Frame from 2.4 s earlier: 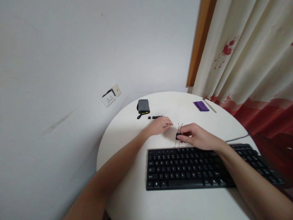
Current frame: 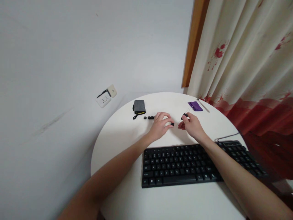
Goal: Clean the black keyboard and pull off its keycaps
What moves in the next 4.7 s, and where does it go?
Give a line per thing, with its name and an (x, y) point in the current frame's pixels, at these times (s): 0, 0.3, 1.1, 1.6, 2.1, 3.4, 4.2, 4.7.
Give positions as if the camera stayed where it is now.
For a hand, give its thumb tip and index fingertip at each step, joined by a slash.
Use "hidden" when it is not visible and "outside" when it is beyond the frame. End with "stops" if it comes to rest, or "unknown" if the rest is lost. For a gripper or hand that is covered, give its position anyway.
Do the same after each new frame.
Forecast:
black wire keycap puller: (185, 117) (182, 118) (180, 118) (180, 119) (179, 120) (184, 122) (172, 145) (174, 133)
black keyboard: (198, 163) (198, 163) (198, 163) (198, 163) (198, 163) (192, 173) (189, 172) (189, 172)
black keycap: (173, 124) (164, 120) (162, 117) (162, 117) (162, 117) (163, 120) stops
left hand: (172, 127)/(173, 124) (164, 121)/(164, 120) (162, 119)/(163, 116) (163, 119)/(163, 116) (162, 119)/(162, 115) (161, 198)/(170, 152) (171, 159)/(169, 155) (172, 147)/(172, 145)
right hand: (180, 116)/(181, 120) (179, 117)/(180, 121) (177, 118)/(178, 122) (177, 118)/(177, 123) (176, 119)/(176, 124) (182, 123)/(182, 127) (172, 149)/(174, 153) (171, 133)/(172, 136)

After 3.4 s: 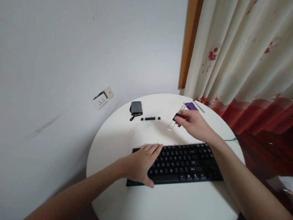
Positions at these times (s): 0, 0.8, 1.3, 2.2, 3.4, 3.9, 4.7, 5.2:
black wire keycap puller: (177, 117) (167, 140) (169, 128) (170, 127) (175, 120) stops
black keycap: hidden hidden (164, 138) (168, 139) (162, 118) stops
left hand: (155, 186)/(165, 146) (166, 153)/(164, 149) (167, 142)/(167, 140) (168, 141)/(170, 139) (163, 120)/(164, 118) (163, 120)/(164, 117) (163, 120)/(164, 115) (162, 120)/(165, 114)
right hand: (175, 118)/(175, 122) (166, 143)/(168, 146) (166, 129)/(168, 132) (167, 128)/(169, 131) (173, 120)/(173, 123) (172, 121)/(173, 124) stops

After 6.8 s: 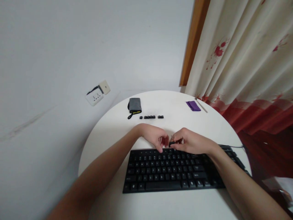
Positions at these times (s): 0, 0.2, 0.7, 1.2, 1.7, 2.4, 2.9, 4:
black wire keycap puller: (173, 144) (175, 143) (172, 134) (184, 118) (181, 120) (184, 115) (183, 116) (182, 117)
black keycap: hidden hidden (171, 147) (177, 127) (179, 130) (167, 118) (164, 117) (165, 116)
left hand: (162, 156)/(165, 149) (167, 158)/(167, 150) (172, 150)/(170, 147) (177, 131)/(179, 125) (179, 132)/(181, 130) (168, 120)/(168, 118) (166, 119)/(165, 117) (165, 118)/(164, 117)
right hand: (173, 148)/(175, 152) (173, 148)/(175, 151) (170, 135)/(173, 140) (180, 118)/(180, 119) (178, 120)/(179, 123) (182, 115)/(181, 118) (181, 116)/(181, 119) (179, 117)/(178, 120)

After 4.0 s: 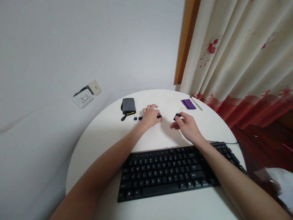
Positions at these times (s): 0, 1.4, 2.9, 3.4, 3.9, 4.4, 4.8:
black wire keycap puller: (177, 117) (174, 123) (178, 116) (181, 116) (183, 114) (182, 114) (181, 113)
black keycap: hidden hidden (174, 128) (178, 128) (170, 119) (166, 117) (165, 116)
left hand: (160, 118)/(160, 117) (155, 121)/(155, 122) (173, 130)/(173, 128) (176, 130)/(179, 128) (169, 121)/(170, 119) (164, 119)/(164, 118) (163, 118)/(163, 117)
right hand: (175, 117)/(174, 119) (172, 124)/(174, 129) (176, 116)/(176, 119) (178, 116)/(179, 120) (181, 115)/(181, 117) (179, 114)/(180, 117) (178, 114)/(179, 117)

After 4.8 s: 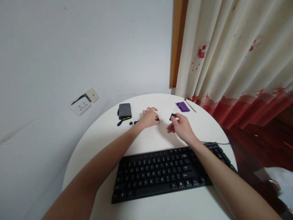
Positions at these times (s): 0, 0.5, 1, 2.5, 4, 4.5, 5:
black wire keycap puller: (173, 117) (173, 117) (173, 117) (171, 119) (173, 117) (174, 115) (161, 136)
black keyboard: (174, 171) (174, 171) (174, 171) (174, 171) (174, 171) (172, 168) (155, 173)
left hand: (159, 122)/(159, 120) (158, 121)/(158, 120) (158, 122)/(158, 119) (143, 114)/(147, 115) (159, 158)/(161, 138) (154, 198)/(165, 152) (147, 197)/(153, 154)
right hand: (170, 117)/(171, 120) (170, 118)/(171, 121) (170, 117)/(171, 121) (169, 118)/(170, 122) (169, 116)/(171, 120) (172, 114)/(173, 120) (160, 138)/(161, 143)

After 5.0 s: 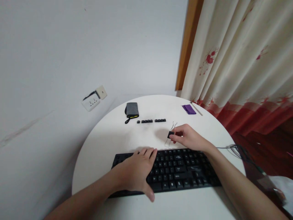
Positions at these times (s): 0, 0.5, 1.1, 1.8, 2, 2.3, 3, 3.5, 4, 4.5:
black wire keycap puller: (171, 135) (167, 149) (166, 136) (167, 130) (167, 130) (171, 128) (194, 110) (192, 110) (190, 111) (190, 112)
black keycap: hidden hidden (166, 149) (166, 142) (165, 142) (168, 140) (174, 120) (171, 119) stops
left hand: (156, 194)/(161, 152) (166, 154)/(165, 156) (167, 151)/(167, 151) (163, 145)/(165, 141) (162, 144)/(166, 140) (162, 138)/(164, 136) (172, 123)/(170, 122) (169, 122)/(169, 120) stops
right hand: (170, 137)/(171, 142) (168, 150)/(171, 154) (166, 138)/(169, 144) (165, 131)/(167, 136) (165, 132)/(167, 136) (169, 127)/(171, 131) (193, 108)/(192, 114) (191, 109)/(190, 114) (189, 110)/(188, 115) (188, 110)/(188, 115)

